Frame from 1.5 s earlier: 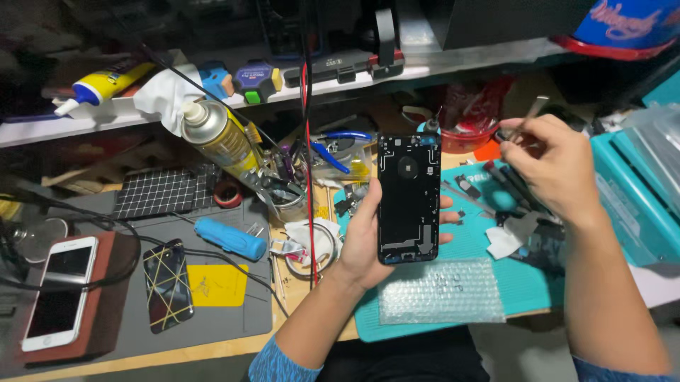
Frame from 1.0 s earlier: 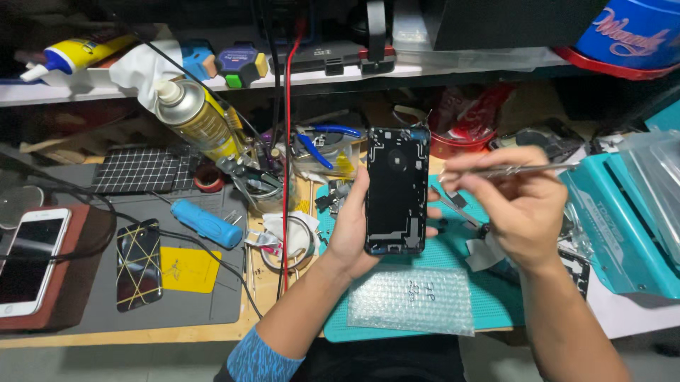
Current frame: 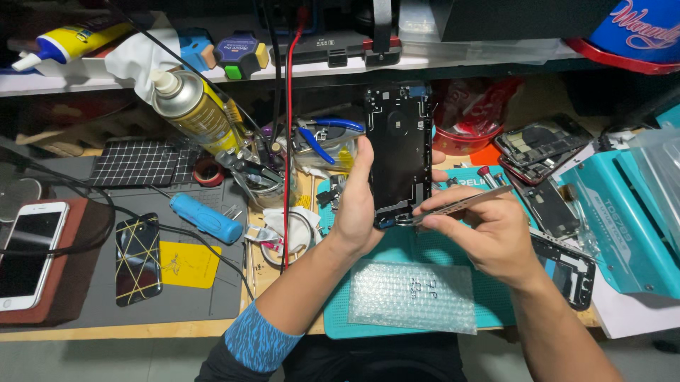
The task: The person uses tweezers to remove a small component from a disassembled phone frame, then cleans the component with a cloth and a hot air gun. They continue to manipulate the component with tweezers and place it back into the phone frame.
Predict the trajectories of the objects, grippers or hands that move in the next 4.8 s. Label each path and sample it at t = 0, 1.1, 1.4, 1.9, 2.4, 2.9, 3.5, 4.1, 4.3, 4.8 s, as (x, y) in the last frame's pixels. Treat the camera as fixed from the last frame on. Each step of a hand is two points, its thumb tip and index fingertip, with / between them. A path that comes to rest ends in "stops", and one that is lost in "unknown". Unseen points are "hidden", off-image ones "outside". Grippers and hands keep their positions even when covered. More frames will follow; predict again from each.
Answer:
black phone back housing: (399, 155) (419, 144) (427, 139) (424, 131) (406, 116) (441, 135) (449, 124) (466, 126) (469, 124) (465, 120)
metal tweezers: (459, 205) (461, 189) (466, 186) (463, 177) (505, 146) (552, 140) (516, 160) (509, 175) (504, 173) (508, 167)
left hand: (358, 137)/(431, 148) (382, 136)/(442, 140) (392, 131)/(449, 135) (389, 127)/(446, 128) (374, 109)/(432, 111) (416, 124)/(463, 127) (418, 117)/(476, 115) (430, 124)/(488, 128) (431, 127)/(486, 128) (428, 124)/(483, 124)
right hand: (429, 220)/(424, 209) (437, 207)/(432, 196) (441, 205)/(436, 194) (439, 196)/(434, 185) (476, 156)/(472, 150) (538, 146)/(530, 151) (494, 165)/(494, 157) (482, 187)/(486, 172) (477, 185)/(483, 171) (480, 179)/(485, 167)

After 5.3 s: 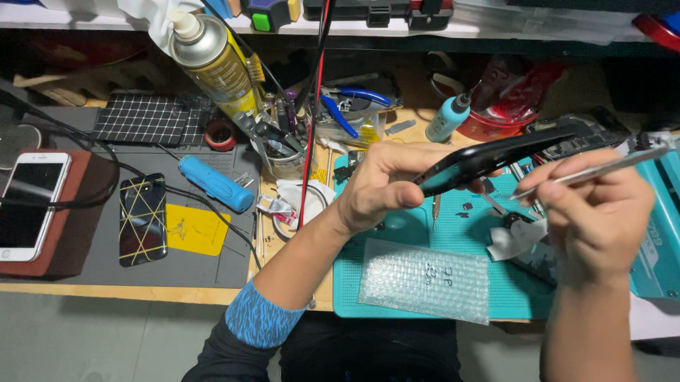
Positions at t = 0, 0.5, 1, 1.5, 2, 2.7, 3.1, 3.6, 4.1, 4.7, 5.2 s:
black phone back housing: (491, 157) (426, 120) (432, 123) (441, 130) (433, 137) (416, 170) (380, 194) (449, 287) (440, 295) (439, 288) (439, 283)
metal tweezers: (590, 173) (617, 175) (535, 197) (533, 199) (653, 144) (531, 202) (484, 224) (523, 190) (522, 184) (513, 184) (523, 192)
left hand: (408, 199)/(462, 181) (365, 97)/(464, 120) (370, 102)/(464, 122) (377, 108)/(470, 133) (363, 105)/(467, 124) (418, 164)/(421, 144) (399, 180)/(444, 189) (444, 247)/(442, 244) (447, 310)/(442, 256) (432, 328)/(457, 247) (416, 244)/(412, 203)
right hand: (546, 188)/(561, 173) (558, 170)/(564, 158) (485, 209)/(486, 187) (485, 211)/(484, 194) (601, 143)/(604, 145) (490, 235)/(495, 225) (482, 236)/(488, 226) (519, 204)/(528, 192) (517, 198)/(528, 185) (511, 192)/(521, 178) (486, 184)/(494, 175)

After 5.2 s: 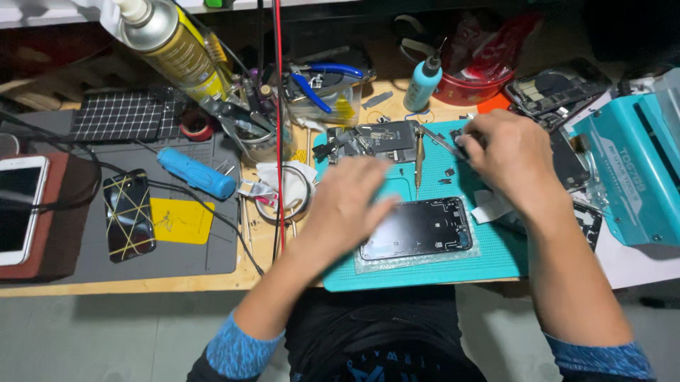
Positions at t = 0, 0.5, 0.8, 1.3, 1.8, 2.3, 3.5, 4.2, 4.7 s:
black flex cable component: (344, 144) (348, 146) (349, 141) (372, 143) (398, 170) (396, 169) (419, 158) (413, 155) (408, 160)
left hand: (398, 201)/(391, 164) (326, 157)/(325, 134) (332, 154)/(332, 125) (366, 146)/(367, 128) (398, 170)/(399, 154) (398, 166)/(399, 151) (411, 161)/(403, 154) (405, 158)/(396, 144) (405, 168)/(393, 156)
right hand: (462, 142)/(469, 133) (391, 160)/(399, 147) (369, 150)/(383, 144) (396, 154)/(407, 144) (424, 170)/(418, 150) (427, 164)/(423, 142) (427, 154)/(438, 123) (423, 149)/(436, 119) (428, 159)/(440, 126)

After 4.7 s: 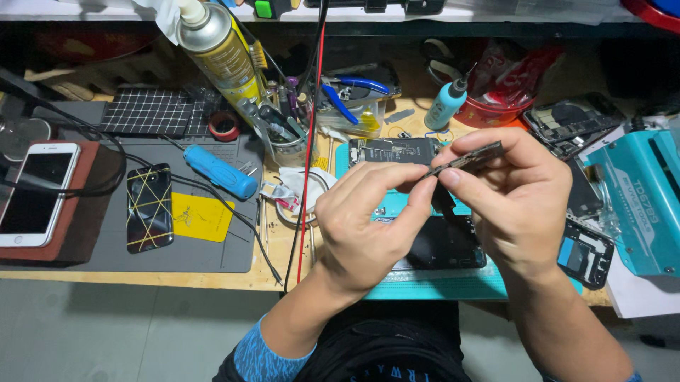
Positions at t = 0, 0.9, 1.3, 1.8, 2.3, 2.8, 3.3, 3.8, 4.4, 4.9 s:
black flex cable component: (452, 170) (430, 162) (428, 139) (386, 149) (319, 156) (283, 141) (253, 159) (255, 165) (384, 150) (453, 137)
left hand: (429, 181)/(420, 168) (422, 161)/(424, 152) (420, 137)/(425, 130) (378, 148)/(382, 141) (319, 152)/(317, 144) (287, 139)/(284, 132) (265, 152)/(261, 147) (267, 160)/(261, 156) (393, 149)/(389, 140) (465, 137)/(461, 131)
right hand: (449, 174)/(463, 144) (454, 156)/(461, 129) (553, 146)/(568, 131) (418, 145)/(421, 128) (384, 127)/(383, 113) (374, 136)/(371, 122) (329, 150)/(323, 138) (349, 140)/(349, 127) (459, 147)/(463, 130) (606, 139)/(615, 127)

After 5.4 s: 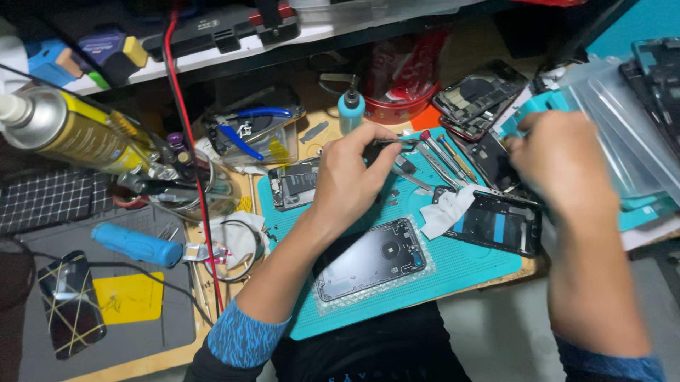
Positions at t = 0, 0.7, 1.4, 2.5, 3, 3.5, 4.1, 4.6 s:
black flex cable component: (385, 147) (319, 162) (45, 144) (26, 134) (161, 187) (281, 190) (310, 191) (305, 190)
small cleaning brush: hidden (404, 109) hidden hidden (144, 170) (317, 189) (332, 191) (324, 190)
left hand: (397, 144)/(394, 136) (321, 163)/(317, 154) (23, 145)/(35, 141) (18, 141)/(28, 137) (144, 186)/(154, 166) (275, 194)/(289, 176) (308, 192)/(323, 180) (304, 192)/(318, 178)
right hand: (514, 140)/(523, 131) (413, 118)/(406, 104) (23, 89)/(11, 70) outside (139, 174)/(147, 162) (317, 198)/(322, 191) (332, 193)/(332, 186) (326, 190)/(326, 183)

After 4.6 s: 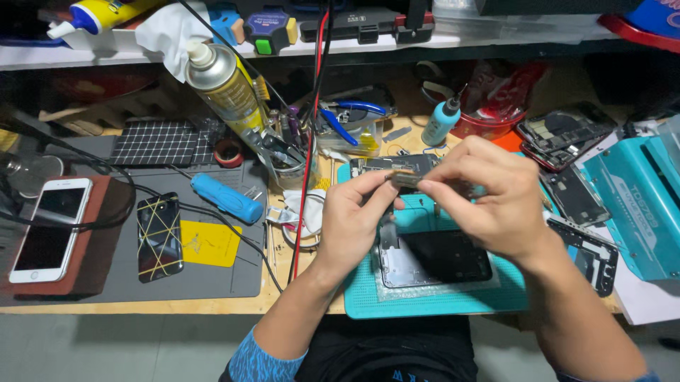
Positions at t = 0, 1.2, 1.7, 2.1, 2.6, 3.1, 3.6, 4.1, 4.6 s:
black flex cable component: (395, 184) (394, 191) (393, 195) (389, 196) (385, 195) (379, 182) (385, 179) (392, 174) (370, 167)
small cleaning brush: (425, 184) (443, 192) (442, 193) (426, 196) (437, 191) (439, 186) (450, 166) (411, 193) (411, 213)
left hand: (396, 185)/(409, 176) (404, 192)/(410, 173) (407, 197)/(417, 180) (405, 199)/(417, 185) (404, 197)/(414, 181) (376, 180)/(393, 162) (371, 185)/(381, 154) (372, 187)/(384, 142) (357, 177)/(359, 132)
right hand: (427, 184)/(429, 178) (448, 196)/(451, 186) (443, 198)/(443, 188) (435, 197)/(437, 188) (436, 196)/(437, 185) (445, 192)/(447, 180) (447, 172)/(448, 167) (421, 187)/(421, 178) (412, 217)/(412, 210)

